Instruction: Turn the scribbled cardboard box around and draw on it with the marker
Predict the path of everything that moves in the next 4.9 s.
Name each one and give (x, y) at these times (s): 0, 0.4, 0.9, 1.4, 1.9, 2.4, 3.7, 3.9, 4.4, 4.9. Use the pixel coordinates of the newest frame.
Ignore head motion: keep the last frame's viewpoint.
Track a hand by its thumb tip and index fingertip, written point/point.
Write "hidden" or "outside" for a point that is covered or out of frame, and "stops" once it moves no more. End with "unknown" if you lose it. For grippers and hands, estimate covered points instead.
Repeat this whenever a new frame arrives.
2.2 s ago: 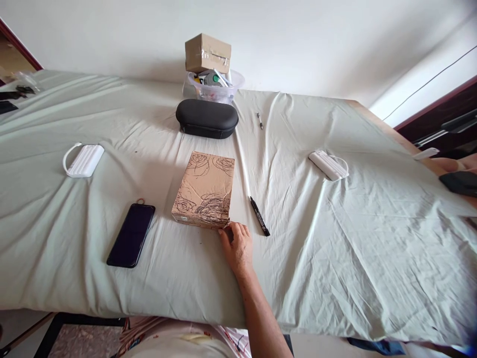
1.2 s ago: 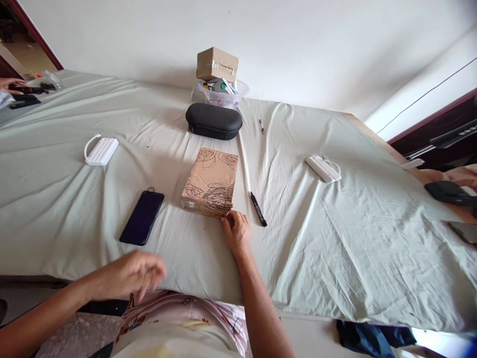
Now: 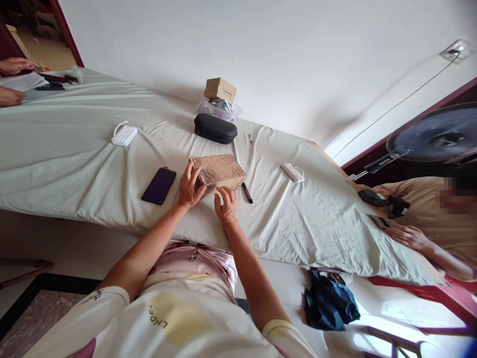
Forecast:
left hand: (206, 187)/(201, 166) (208, 185)/(212, 180) (197, 177)/(200, 170) (200, 180)/(196, 167) (200, 184)/(194, 167) (210, 189)/(192, 165) (199, 186)/(188, 163) (199, 186)/(191, 163) (218, 195)/(215, 177) (212, 192)/(213, 178)
right hand: (215, 193)/(211, 188) (213, 191)/(213, 179) (232, 189)/(237, 176) (230, 193)/(240, 180) (225, 192)/(241, 182) (217, 189)/(246, 180) (234, 188)/(230, 198) (223, 189)/(224, 200) (216, 193)/(214, 184) (227, 188)/(229, 178)

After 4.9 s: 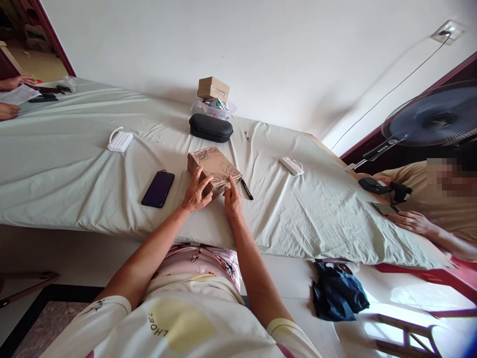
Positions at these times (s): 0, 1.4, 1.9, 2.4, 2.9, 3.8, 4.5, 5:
left hand: (211, 192)/(212, 178) (205, 184)/(200, 180) (203, 183)/(200, 190) (204, 187)/(202, 193) (201, 181)/(195, 166) (197, 185)/(196, 185) (212, 202)/(213, 201) (195, 181)/(188, 166)
right hand: (226, 187)/(228, 177) (240, 184)/(242, 180) (222, 189)/(225, 187) (228, 187)/(228, 184) (236, 186)/(235, 183) (230, 187)/(231, 184) (236, 184)/(241, 177) (231, 187)/(240, 176)

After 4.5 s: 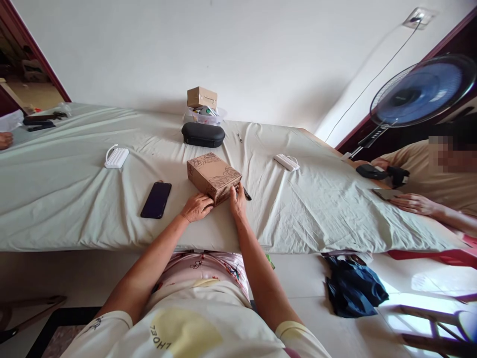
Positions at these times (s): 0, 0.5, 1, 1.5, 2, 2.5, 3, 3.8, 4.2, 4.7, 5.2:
left hand: (211, 207)/(212, 206) (192, 188)/(184, 174) (193, 187)/(186, 177) (199, 193)/(204, 184) (210, 201)/(216, 190) (202, 190)/(198, 178) (206, 192)/(195, 177) (200, 189)/(186, 173) (198, 189)/(188, 173) (211, 197)/(191, 174) (214, 197)/(196, 176)
right hand: (232, 187)/(236, 179) (226, 190)/(235, 179) (237, 187)/(237, 180) (228, 189)/(238, 180) (224, 190)/(227, 181) (225, 191)/(226, 182) (234, 187)/(232, 181) (207, 200)/(213, 202) (213, 195)/(218, 202) (206, 200)/(211, 204) (211, 198)/(213, 184)

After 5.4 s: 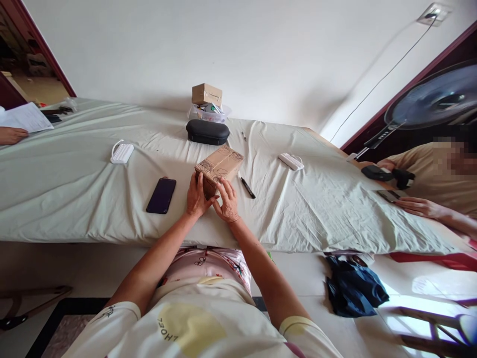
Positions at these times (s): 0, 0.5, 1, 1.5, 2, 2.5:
scribbled cardboard box: (219, 169) (224, 175) (218, 176) (217, 174) (220, 180) (219, 177)
right hand: (211, 198)/(213, 182) (235, 187)/(237, 175) (234, 191)/(239, 179) (232, 190)/(238, 182) (245, 187)/(244, 182) (226, 192)/(220, 184)

